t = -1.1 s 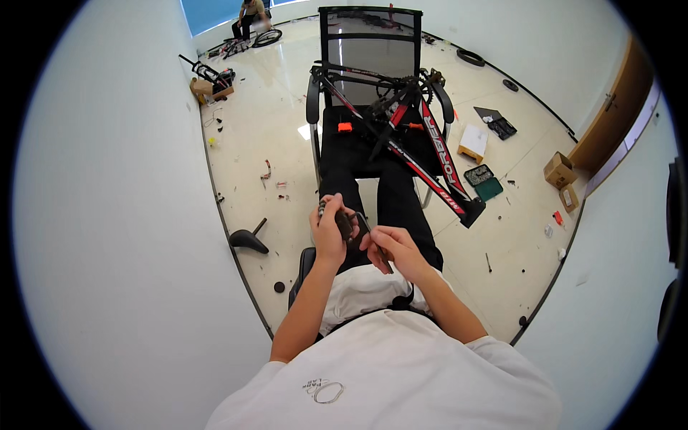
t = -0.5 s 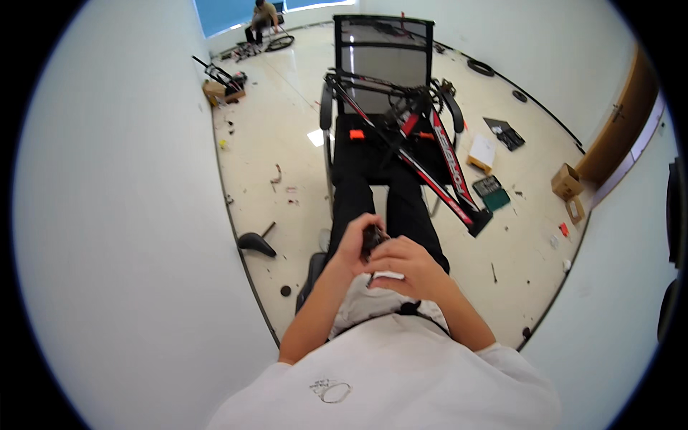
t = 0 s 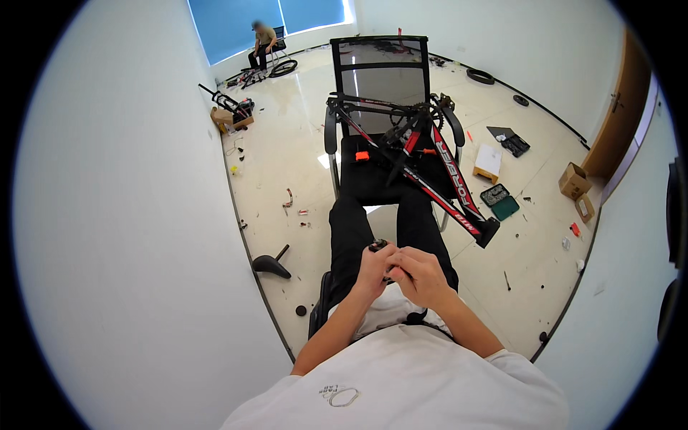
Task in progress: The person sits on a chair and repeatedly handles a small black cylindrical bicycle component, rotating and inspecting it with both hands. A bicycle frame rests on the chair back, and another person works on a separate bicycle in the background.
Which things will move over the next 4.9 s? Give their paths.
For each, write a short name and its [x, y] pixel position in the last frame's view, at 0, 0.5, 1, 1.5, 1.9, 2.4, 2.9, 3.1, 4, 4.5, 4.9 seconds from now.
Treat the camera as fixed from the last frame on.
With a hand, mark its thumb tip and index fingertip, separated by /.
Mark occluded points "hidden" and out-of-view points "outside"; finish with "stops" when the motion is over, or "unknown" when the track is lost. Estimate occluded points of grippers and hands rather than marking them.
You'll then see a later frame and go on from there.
small black bicycle component: [381, 252] [346, 239] [361, 247] [389, 266] [378, 255] [389, 263] [383, 263] [370, 255] [381, 265] [389, 265] [374, 249]
dark metal hex key: [379, 272] [381, 254] [386, 254] [416, 255] [402, 285] [399, 302] [407, 235] [396, 231] [392, 298] [396, 258] [399, 228]
left hand: [395, 249]/[391, 254] [361, 223]/[354, 231] [365, 219]/[371, 240] [408, 255]/[402, 270] [382, 232]/[384, 241] [391, 241]/[396, 249] [380, 234]/[384, 251] [369, 232]/[371, 249] [377, 236]/[384, 243] [392, 242]/[395, 251] [380, 227]/[381, 238]
right hand: [391, 271]/[388, 264] [384, 259]/[376, 272] [382, 259]/[383, 276] [410, 244]/[417, 232] [387, 279]/[387, 231] [378, 290]/[377, 222] [395, 219]/[396, 197] [392, 226]/[392, 208] [376, 290]/[360, 239] [365, 256]/[362, 196] [387, 238]/[369, 187]

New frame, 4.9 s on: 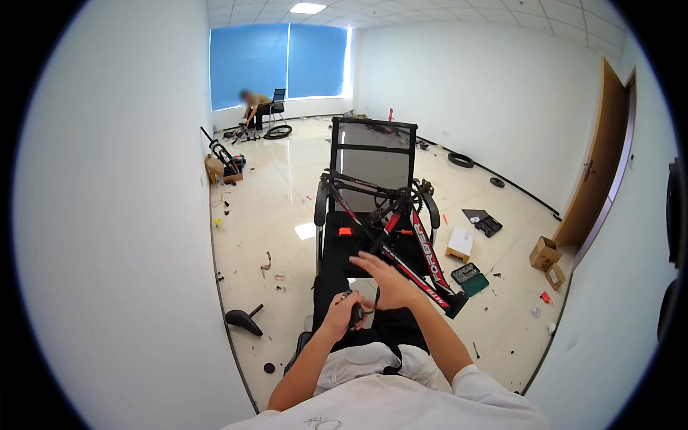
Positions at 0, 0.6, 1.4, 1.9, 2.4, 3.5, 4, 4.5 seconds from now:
small black bicycle component: [354, 312] [366, 336] [378, 347] [387, 340] [374, 331] [365, 330] [351, 330] [349, 328]
dark metal hex key: [377, 296] [380, 355] hidden hidden hidden [370, 341] [368, 331] hidden
left hand: [360, 294]/[360, 303] [366, 321]/[371, 326] [385, 325]/[387, 331] [394, 326]/[391, 332] [378, 316]/[381, 321] [366, 308]/[366, 316] [353, 315]/[355, 322] [347, 310]/[348, 318]
right hand: [366, 304]/[355, 258] [365, 347]/[366, 314] [356, 321]/[348, 319] [397, 301]/[386, 296] [372, 366]/[356, 361] [369, 334]/[368, 340] [366, 335]/[364, 330] [358, 343]/[358, 330]

